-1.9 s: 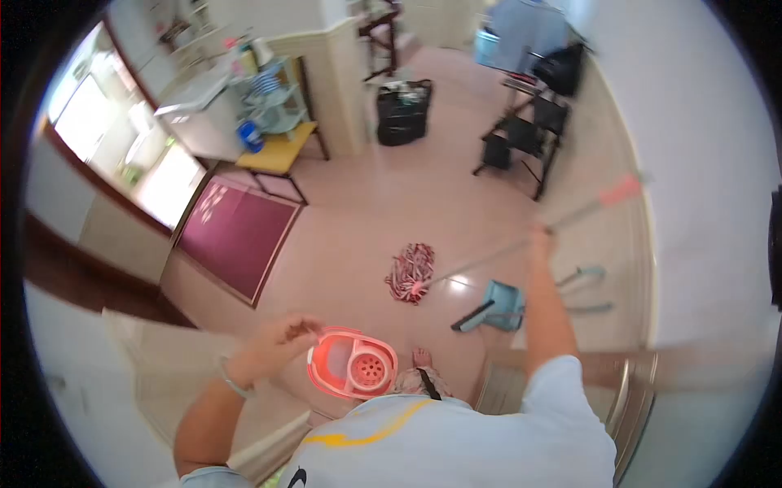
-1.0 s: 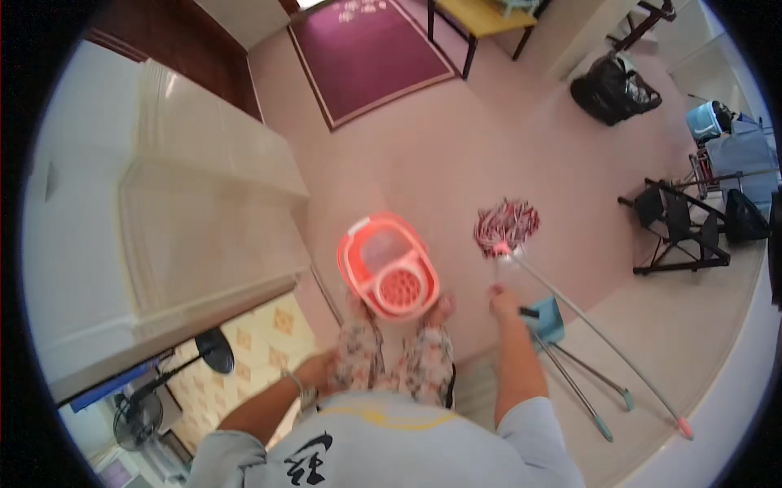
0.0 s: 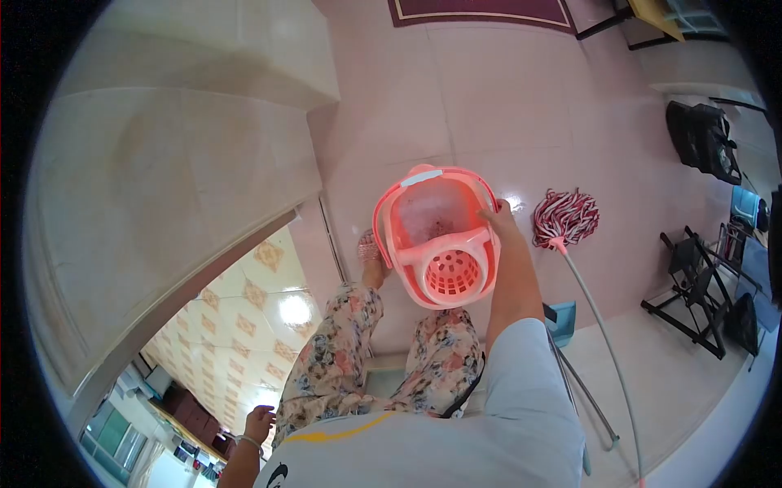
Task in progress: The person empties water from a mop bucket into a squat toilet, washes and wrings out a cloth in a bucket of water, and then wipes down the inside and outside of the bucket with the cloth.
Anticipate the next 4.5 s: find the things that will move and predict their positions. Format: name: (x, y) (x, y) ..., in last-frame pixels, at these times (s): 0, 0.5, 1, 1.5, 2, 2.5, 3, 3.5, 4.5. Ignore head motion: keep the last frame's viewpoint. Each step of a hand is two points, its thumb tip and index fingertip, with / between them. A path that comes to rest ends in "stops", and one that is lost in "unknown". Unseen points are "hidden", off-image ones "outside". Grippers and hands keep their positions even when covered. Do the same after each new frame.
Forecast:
pink mop bucket with wringer: (439, 237) (438, 245) (452, 243) (624, 253) (715, 176) outside hidden hidden hidden
left hand: (270, 415)/(272, 409) (263, 413)/(267, 407) (281, 436)/(283, 431) (308, 416)/(306, 410) (209, 76)/(219, 87) unknown
right hand: (477, 211)/(494, 201) (477, 300)/(475, 292) (459, 298)/(463, 291) (643, 271)/(631, 276) (751, 186)/(736, 179) unknown

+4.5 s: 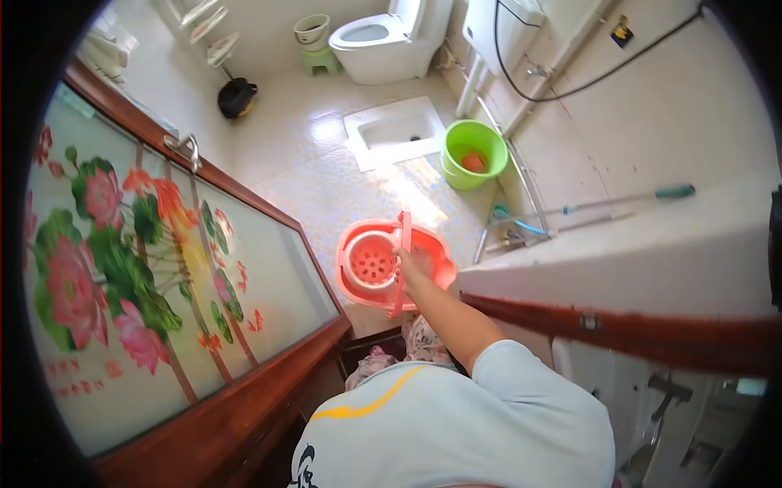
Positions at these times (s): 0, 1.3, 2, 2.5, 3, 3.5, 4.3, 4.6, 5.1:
pink mop bucket with wringer: (393, 265) (338, 112) (362, 95) (372, 93) (375, 87) (374, 77) (373, 63) (361, 77) (390, 121)
left hand: (314, 411)/(315, 408) (304, 159)/(306, 163) (332, 127)/(332, 130) (344, 113)/(344, 114) (361, 100)/(359, 102) (378, 82)/(375, 84) (407, 68)/(401, 71) (372, 79)/(371, 84) (345, 150)/(346, 161)
right hand: (395, 247)/(397, 255) (334, 99)/(339, 107) (353, 95)/(363, 102) (369, 93)/(376, 100) (388, 90)/(391, 97) (403, 92)/(404, 98) (409, 99)/(409, 102) (390, 106)/(390, 111) (383, 134)/(388, 135)

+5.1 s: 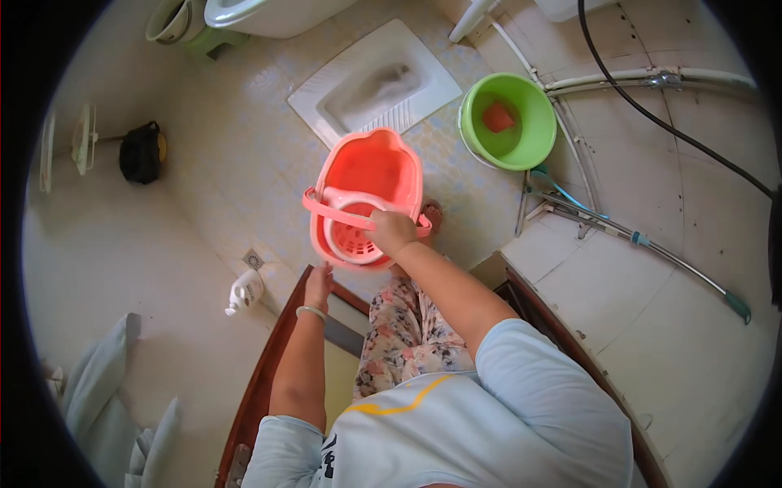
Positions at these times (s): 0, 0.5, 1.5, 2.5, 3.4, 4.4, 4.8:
pink mop bucket with wringer: (367, 199) (414, 151) (365, 171) hidden outside stops
dark blue cloth: hidden hidden hidden (122, 19) (190, 20) (168, 10) (181, 11)
left hand: (320, 263)/(329, 265) (336, 355)/(336, 351) (205, 286)/(208, 278) (96, 169)/(101, 164) (151, 34)/(151, 30) (147, 34)/(150, 28) (144, 37)/(145, 32)
right hand: (367, 230)/(375, 223) (414, 200)/(418, 191) (383, 186)/(391, 173) (135, 29)/(139, 30) (189, 25)/(198, 19) (177, 12)/(182, 9) (188, 19)/(194, 15)

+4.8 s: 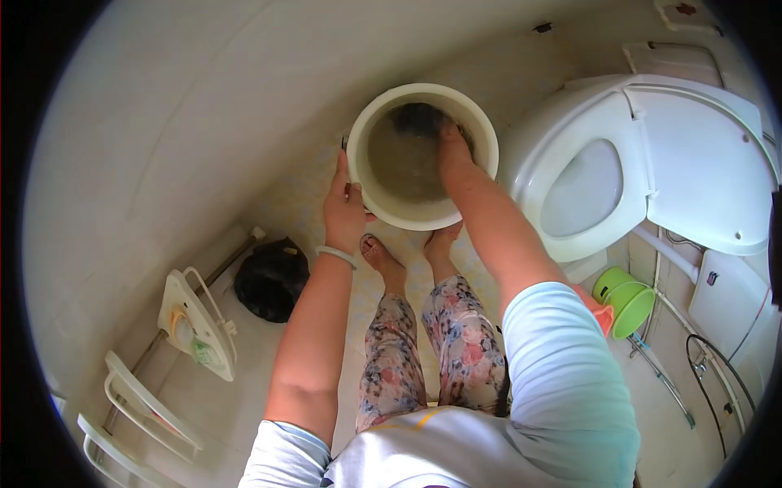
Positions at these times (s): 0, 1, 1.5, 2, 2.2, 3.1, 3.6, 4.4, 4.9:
dark blue cloth: (419, 120) (419, 112) (439, 171) (429, 144) (420, 158) (435, 161) (444, 178) (465, 172) (404, 304)
left hand: (357, 185)/(342, 155) (361, 186)/(348, 157) (367, 182)/(356, 154) (378, 174)/(372, 142) (407, 136)/(412, 136) (428, 131)/(425, 136) (408, 155)/(423, 152) (481, 234)/(490, 232) (471, 229)/(475, 218)
right hand: (445, 161)/(442, 142) (381, 124)/(411, 105) (472, 190)/(469, 179) (426, 158)/(429, 147) (419, 149)/(421, 150) (429, 142)/(433, 145) (456, 151)/(455, 145) (423, 155)/(408, 162) (400, 185)/(404, 187)

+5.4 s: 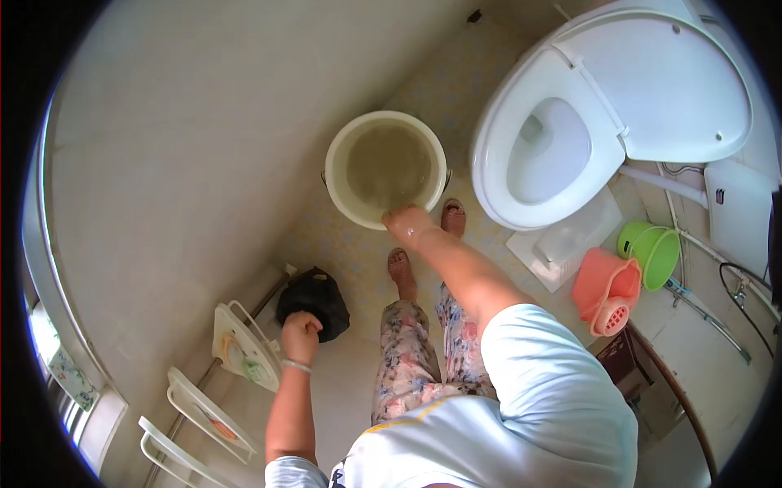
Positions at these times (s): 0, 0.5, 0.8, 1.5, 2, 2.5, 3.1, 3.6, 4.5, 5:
cream plastic bucket: (385, 170) (422, 201) (468, 282) (560, 297) (588, 290) (619, 293) (605, 350) (645, 376) (672, 325) (699, 299)
dark blue cloth: (342, 357) (338, 408) (341, 425) (388, 434) (457, 442) (445, 453) (455, 465) (572, 431) (684, 356) (697, 341)
left hand: (313, 326)/(319, 328) (333, 399)/(340, 400) (335, 414)/(344, 415) (386, 420)/(393, 420) (459, 427)/(463, 426) (448, 442)/(452, 438) (460, 464)/(465, 460) (651, 453)/(665, 439) (703, 343)/(696, 336) (720, 324)/(711, 320)
right hand: (399, 227)/(394, 219) (438, 263)/(434, 260) (474, 331)/(469, 327) (575, 306)/(571, 300) (625, 290)/(615, 284) (658, 312)/(645, 302) (634, 393)/(624, 377) (621, 429)/(624, 424) (590, 438)/(589, 437) (577, 437)/(573, 435)

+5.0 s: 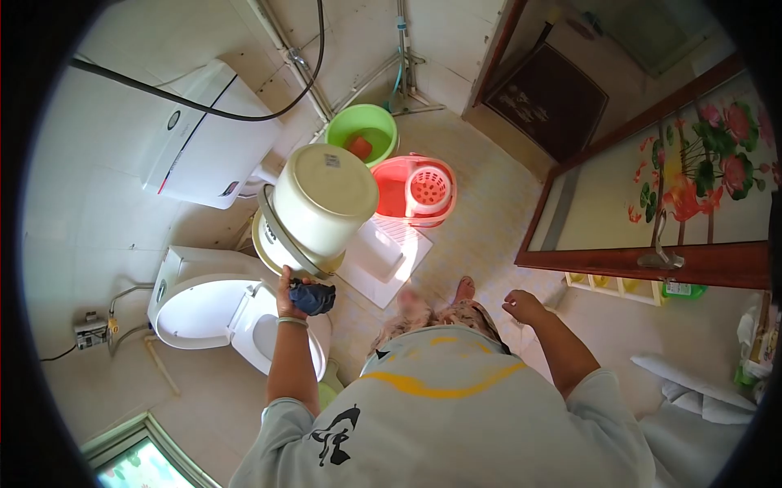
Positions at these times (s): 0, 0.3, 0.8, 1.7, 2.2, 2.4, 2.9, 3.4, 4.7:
cream plastic bucket: (315, 210) (322, 209) (466, 147) (585, 78) (605, 49) (603, 43) (621, 28) (632, 34) (647, 33)
dark blue cloth: (313, 298) (321, 298) (468, 210) (605, 159) (611, 66) (615, 74) (631, 48) (643, 48) (653, 49)
left hand: (285, 267)/(294, 269) (294, 267)/(301, 268) (437, 175)/(437, 173) (571, 69)/(569, 72) (595, 47)/(595, 51) (600, 46)/(599, 48) (620, 33)/(620, 26) (636, 39)/(636, 35) (650, 31)/(647, 29)
right hand: (504, 307)/(509, 301) (501, 294)/(506, 289) (485, 224)/(489, 193) (619, 152)/(613, 147) (612, 67)/(616, 70) (608, 67)/(618, 74) (631, 43)/(631, 48) (645, 44)/(644, 46) (654, 47)/(653, 46)

